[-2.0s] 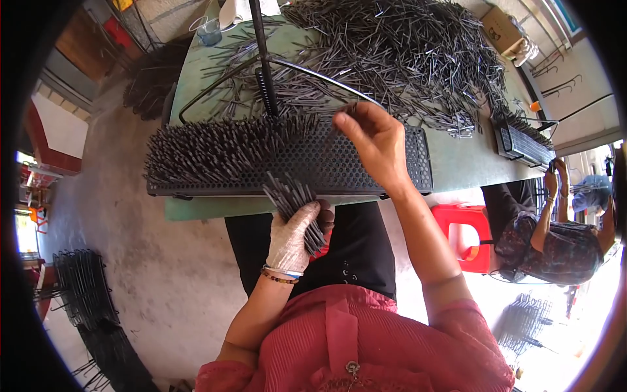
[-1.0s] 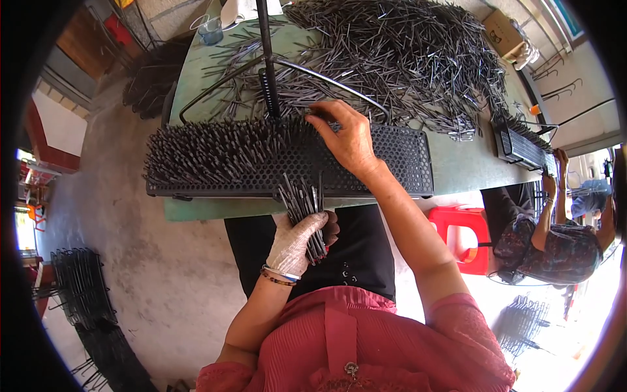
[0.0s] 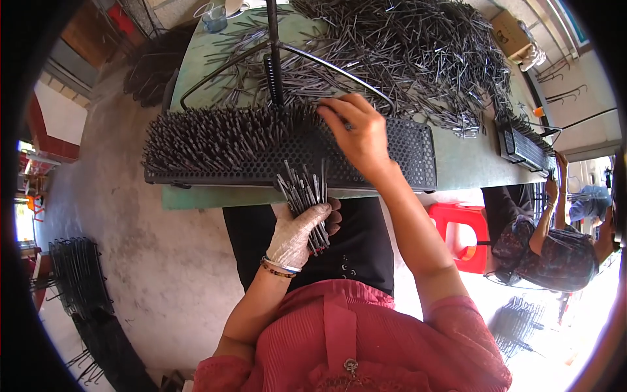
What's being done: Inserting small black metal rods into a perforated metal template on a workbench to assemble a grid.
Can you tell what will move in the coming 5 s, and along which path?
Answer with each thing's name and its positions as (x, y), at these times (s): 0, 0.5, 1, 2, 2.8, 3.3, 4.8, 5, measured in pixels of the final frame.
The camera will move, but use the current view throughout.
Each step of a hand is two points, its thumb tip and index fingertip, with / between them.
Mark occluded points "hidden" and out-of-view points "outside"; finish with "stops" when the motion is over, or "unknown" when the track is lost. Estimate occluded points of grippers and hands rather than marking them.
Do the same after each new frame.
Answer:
left hand: (326, 207)/(326, 198) (335, 207)/(334, 200) (334, 207)/(337, 203) (332, 211)/(336, 205) (331, 209)/(335, 206) (334, 207)/(337, 204) stops
right hand: (323, 116)/(327, 105) (353, 107)/(352, 102) (340, 98)/(343, 88) (339, 109)/(339, 97) (335, 104)/(337, 95) (335, 109)/(339, 98) (352, 99)/(352, 88) (346, 106)/(347, 93)

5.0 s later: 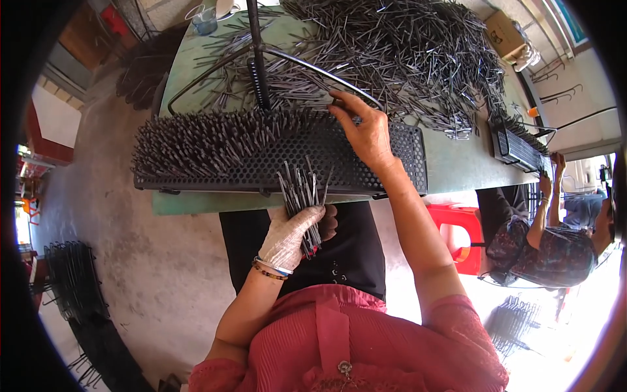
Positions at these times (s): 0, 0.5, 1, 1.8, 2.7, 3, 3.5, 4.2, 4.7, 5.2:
right hand: (334, 110)/(334, 96) (340, 105)/(340, 94) (334, 109)/(333, 93) (330, 106)/(334, 101) (333, 110)/(332, 97) (331, 109)/(328, 95) (328, 154)/(329, 148) (335, 100)/(337, 89) (327, 108)/(330, 92) (325, 112)/(326, 87)

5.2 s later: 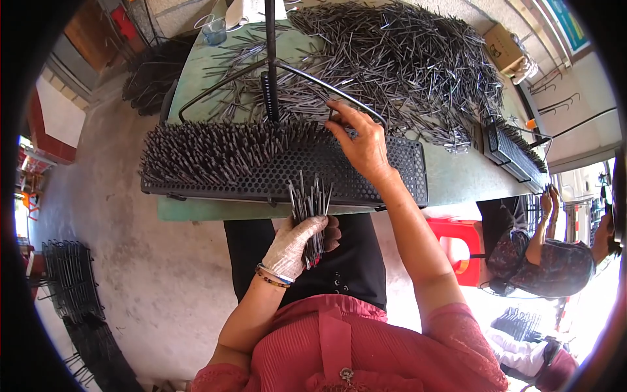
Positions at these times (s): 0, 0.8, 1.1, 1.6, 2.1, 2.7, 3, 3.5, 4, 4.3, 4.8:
right hand: (330, 125)/(332, 102) (330, 127)/(323, 109) (324, 177)/(327, 166) (340, 123)/(344, 115) (330, 128)/(334, 115) (333, 129)/(333, 115) (320, 186)/(326, 184) (343, 119)/(344, 113) (321, 130)/(324, 121) (316, 133)/(319, 123) (317, 136)/(319, 124)

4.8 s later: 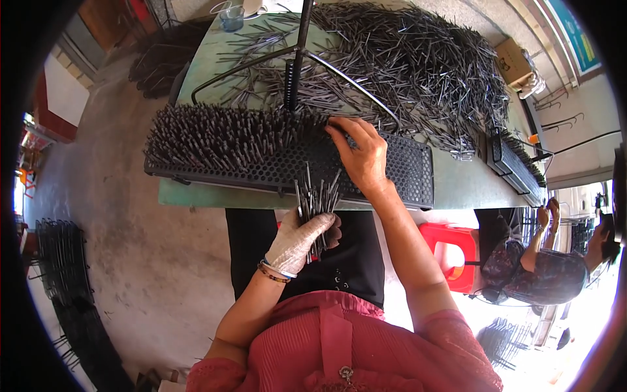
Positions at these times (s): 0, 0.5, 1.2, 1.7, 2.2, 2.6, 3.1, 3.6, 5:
left hand: (327, 215)/(332, 214) (325, 211)/(330, 210) (329, 215)/(334, 214) (329, 216)/(332, 215) (328, 216)/(333, 214) (328, 215)/(334, 214) (327, 212)/(330, 211) (324, 203)/(328, 197) (320, 212)/(325, 212)
right hand: (332, 130)/(335, 118) (335, 141)/(341, 133) (357, 115)/(360, 108) (354, 124)/(357, 117) (344, 132)/(345, 116) (345, 133)/(347, 124) (341, 124)/(349, 125) (327, 179)/(329, 179) (322, 127)/(325, 114)

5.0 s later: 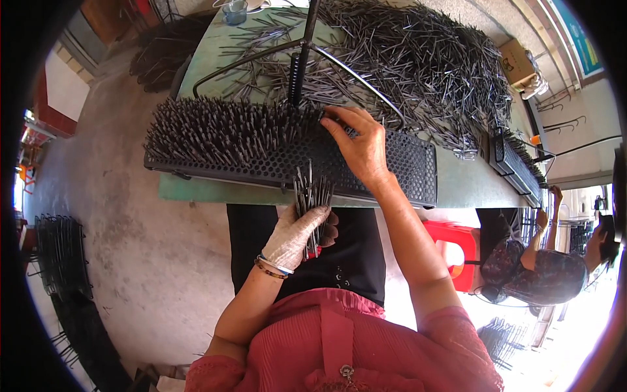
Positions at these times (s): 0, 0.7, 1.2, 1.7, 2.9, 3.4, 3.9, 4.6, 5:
bundle of black metal rods: (313, 205) (314, 205) (325, 212) (323, 208) (319, 211) (319, 211) (314, 207) (313, 207) (306, 203)
left hand: (324, 209)/(328, 209) (326, 209)/(326, 208) (340, 221)/(340, 212) (336, 214)/(342, 210) (332, 216)/(337, 212) (332, 214)/(338, 210) (328, 212)/(331, 205) (326, 210)/(329, 207) (318, 204)/(324, 200)
right hand: (327, 123)/(331, 110) (330, 127)/(330, 116) (319, 175)/(318, 172) (360, 115)/(360, 112) (338, 126)/(339, 112) (341, 127)/(336, 111) (344, 130)/(333, 113) (344, 131)/(344, 117) (323, 175)/(324, 169)

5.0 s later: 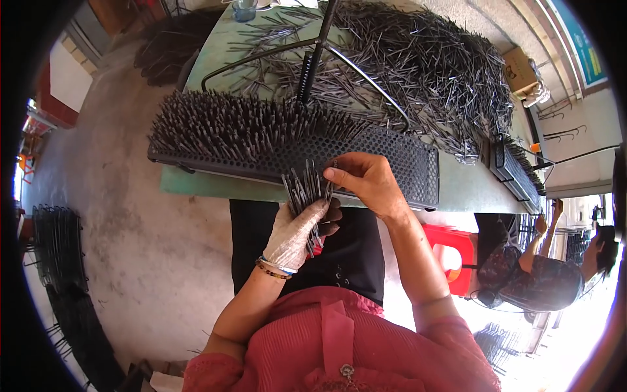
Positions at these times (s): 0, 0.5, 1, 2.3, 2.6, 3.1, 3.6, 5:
right hand: (328, 173)/(328, 167) (326, 117)/(335, 106) (329, 122)/(340, 109) (332, 163)/(331, 162) (348, 120)/(351, 110) (351, 118)/(351, 108) (355, 118)/(352, 109) (338, 129)/(337, 113)

